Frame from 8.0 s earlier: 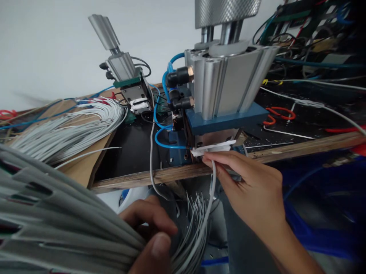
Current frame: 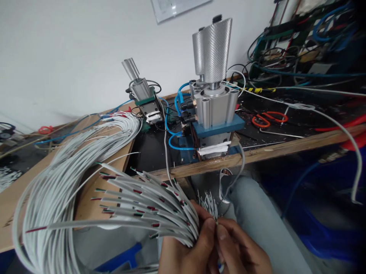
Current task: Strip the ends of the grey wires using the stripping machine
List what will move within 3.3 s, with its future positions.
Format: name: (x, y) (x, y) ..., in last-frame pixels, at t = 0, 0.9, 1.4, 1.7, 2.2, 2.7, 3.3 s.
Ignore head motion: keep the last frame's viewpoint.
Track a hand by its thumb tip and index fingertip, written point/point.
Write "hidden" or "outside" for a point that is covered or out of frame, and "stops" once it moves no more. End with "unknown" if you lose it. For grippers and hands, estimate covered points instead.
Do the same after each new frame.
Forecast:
bundle of grey wires: (169, 213) (167, 201) (139, 191) (147, 180) (147, 183) stops
single grey wire: hidden hidden (220, 191) (218, 190) (213, 187) stops
left hand: (222, 215)/(212, 226) (211, 206)/(206, 216) (189, 179)/(184, 177) (216, 189)/(194, 177) (201, 195)/(194, 181) (207, 196)/(195, 182) (211, 201)/(194, 182)

